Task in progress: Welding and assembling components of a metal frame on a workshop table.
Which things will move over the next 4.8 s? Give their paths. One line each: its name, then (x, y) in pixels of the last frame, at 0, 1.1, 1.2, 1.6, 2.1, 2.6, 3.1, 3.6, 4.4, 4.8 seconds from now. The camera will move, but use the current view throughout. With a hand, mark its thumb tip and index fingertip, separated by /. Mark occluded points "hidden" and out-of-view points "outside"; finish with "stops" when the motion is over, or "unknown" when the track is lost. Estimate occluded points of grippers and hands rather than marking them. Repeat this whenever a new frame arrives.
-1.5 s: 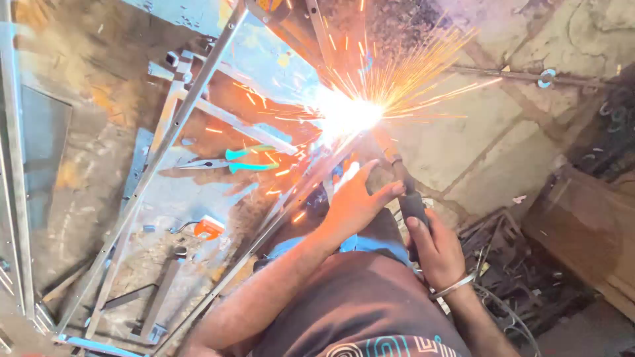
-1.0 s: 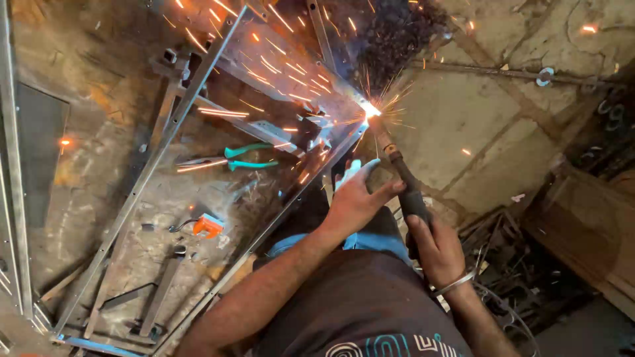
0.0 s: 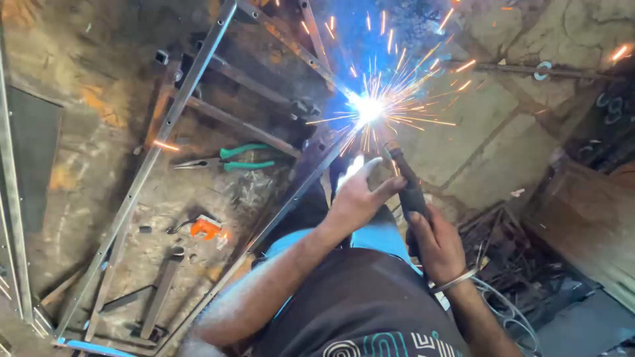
black welding torch: (409, 180) (414, 183) (415, 183) (413, 182) (430, 166) (328, 90) (307, 70) (303, 69) stops
left hand: (402, 183)/(376, 159) (407, 184)/(386, 163) (407, 184)/(385, 162) (405, 182)/(381, 161) (355, 156)/(340, 133) (279, 88)/(261, 72) (263, 69)/(265, 58) (267, 67)/(259, 59) (275, 72)/(267, 71) (268, 72)/(261, 69)
right hand: (415, 214)/(410, 216) (417, 215)/(412, 215) (419, 215)/(413, 214) (417, 212)/(410, 218) (435, 204)/(426, 210) (340, 133)/(346, 138) (312, 108)/(326, 117) (310, 104)/(323, 118) (306, 103)/(320, 109) (308, 106)/(319, 119)

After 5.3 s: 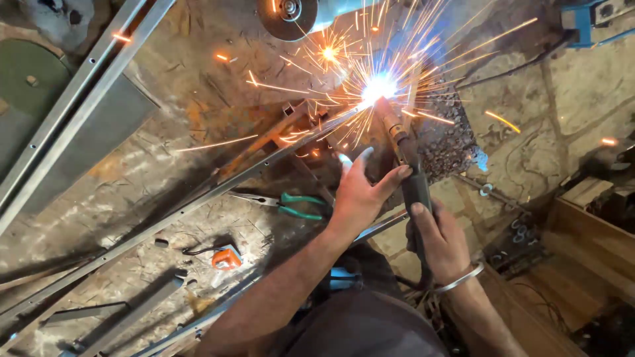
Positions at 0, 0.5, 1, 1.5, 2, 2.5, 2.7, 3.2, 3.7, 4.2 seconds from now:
black welding torch: (414, 172) (415, 175) (414, 175) (413, 176) (411, 181) (440, 230) (355, 259) outside outside outside
left hand: (407, 173)/(367, 148) (408, 177)/(370, 152) (407, 177)/(377, 153) (403, 181)/(368, 156) (402, 181)/(368, 154) (388, 164)/(394, 144) (315, 250)/(321, 223) outside outside outside
right hand: (417, 204)/(409, 210) (419, 208)/(412, 215) (418, 209)/(411, 214) (416, 211)/(408, 216) (412, 210)/(407, 216) (447, 260)/(437, 255) (376, 285)/(373, 273) outside outside outside

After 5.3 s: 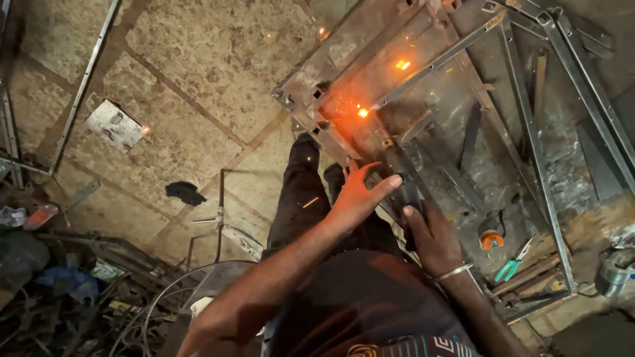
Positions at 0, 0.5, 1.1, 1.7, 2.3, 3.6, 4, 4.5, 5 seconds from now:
black welding torch: (403, 177) (403, 176) (404, 177) (404, 176) (441, 180) (527, 85) stops
small dark welding glass: (371, 178) (372, 179) (374, 178) (374, 177) (372, 177) (476, 86) (477, 85) (482, 82) (482, 82)
left hand: (395, 181)/(376, 162) (395, 180)/(380, 164) (400, 180)/(382, 164) (399, 179)/(382, 164) (397, 184)/(377, 168) (510, 80)/(469, 85) (510, 79)/(484, 79) (512, 77)/(494, 80) (514, 78)/(494, 79)
right hand: (407, 208)/(410, 217) (408, 207)/(409, 214) (411, 208)/(410, 221) (410, 206)/(415, 210) (443, 210)/(435, 207) (526, 115)/(504, 135) stops

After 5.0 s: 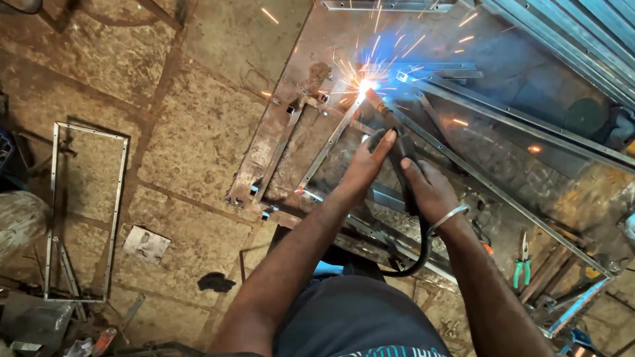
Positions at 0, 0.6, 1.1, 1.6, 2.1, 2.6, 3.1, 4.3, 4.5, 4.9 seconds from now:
black welding torch: (401, 138) (403, 139) (403, 141) (423, 154) outside (496, 350) (494, 346) hidden hidden hidden
rectangular steel tube frame: (455, 223) (455, 223) (455, 223) (455, 223) (455, 223) (455, 223) (455, 223) (464, 229) (471, 229) (500, 227)
small dark welding glass: (375, 141) (376, 142) (376, 144) (378, 147) (411, 228) (471, 277) (416, 284) (338, 239) (374, 263) (413, 301)
left hand: (390, 135)/(390, 131) (391, 136)/(386, 132) (391, 138)/(383, 131) (395, 145)/(391, 139) (429, 239)/(415, 221) (475, 293)/(466, 265) (431, 295)/(409, 269) (349, 242)/(338, 230) (382, 268)/(370, 254) (426, 310)/(414, 292)
right hand: (406, 161)/(405, 179) (407, 163)/(403, 178) (406, 163)/(405, 185) (426, 181)/(422, 196) outside outside (491, 356)/(487, 356) (475, 296)/(478, 285) (457, 289)/(463, 280) (531, 296)/(552, 282)

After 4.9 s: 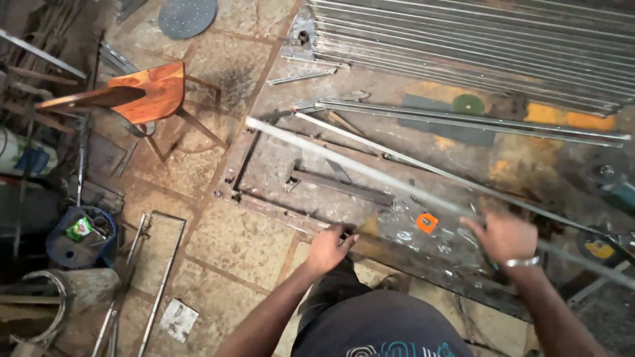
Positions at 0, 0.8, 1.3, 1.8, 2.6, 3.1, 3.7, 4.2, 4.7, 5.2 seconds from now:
rectangular steel tube frame: (451, 198) (442, 215) (432, 223) (373, 200) (427, 217) stops
small dark welding glass: (346, 234) (338, 226) (331, 223) (318, 231) (458, 283) (577, 350) (573, 342) (572, 340) (582, 351) (583, 353)
left hand: (356, 237)/(349, 231) (329, 206)/(333, 212) (327, 203)/(324, 216) (323, 212)/(324, 224) (471, 294)/(455, 287) outside/(574, 347) outside outside/(557, 354) outside/(564, 356) outside/(567, 356)
right hand: (463, 222)/(483, 209) (476, 192)/(491, 190) (463, 197)/(473, 192) outside outside outside outside outside outside outside

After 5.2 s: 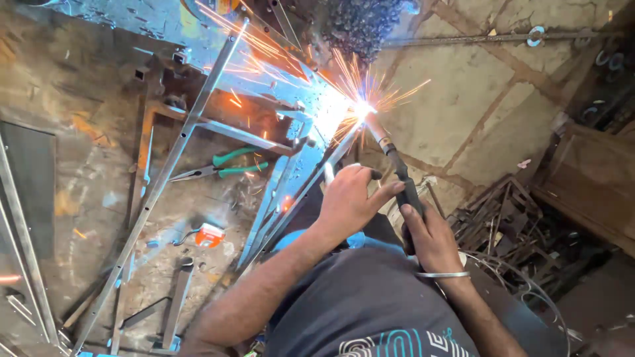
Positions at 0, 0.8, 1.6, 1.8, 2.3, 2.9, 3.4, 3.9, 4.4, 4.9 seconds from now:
black welding torch: (404, 179) (406, 179) (411, 178) (410, 178) (419, 173) (322, 93) (310, 85) (308, 82) (306, 85) (310, 90)
small dark welding glass: (369, 175) (370, 174) (372, 173) (371, 173) (370, 172) (281, 117) (276, 113) stops
left hand: (401, 189)/(370, 187) (405, 188)/(373, 184) (409, 189)/(378, 179) (408, 188)/(374, 184) (406, 187)/(372, 183) (305, 105)/(275, 86) (294, 100)/(276, 87) (290, 97)/(274, 85) (289, 101)/(274, 86) (290, 103)/(275, 87)
right hand: (407, 207)/(406, 210) (409, 206)/(406, 216) (412, 207)/(407, 214) (411, 206)/(408, 215) (416, 202)/(412, 199) (330, 128)/(332, 144) (314, 119)/(319, 125) (312, 117)/(321, 129) (310, 120)/(319, 127) (314, 122)/(322, 129)

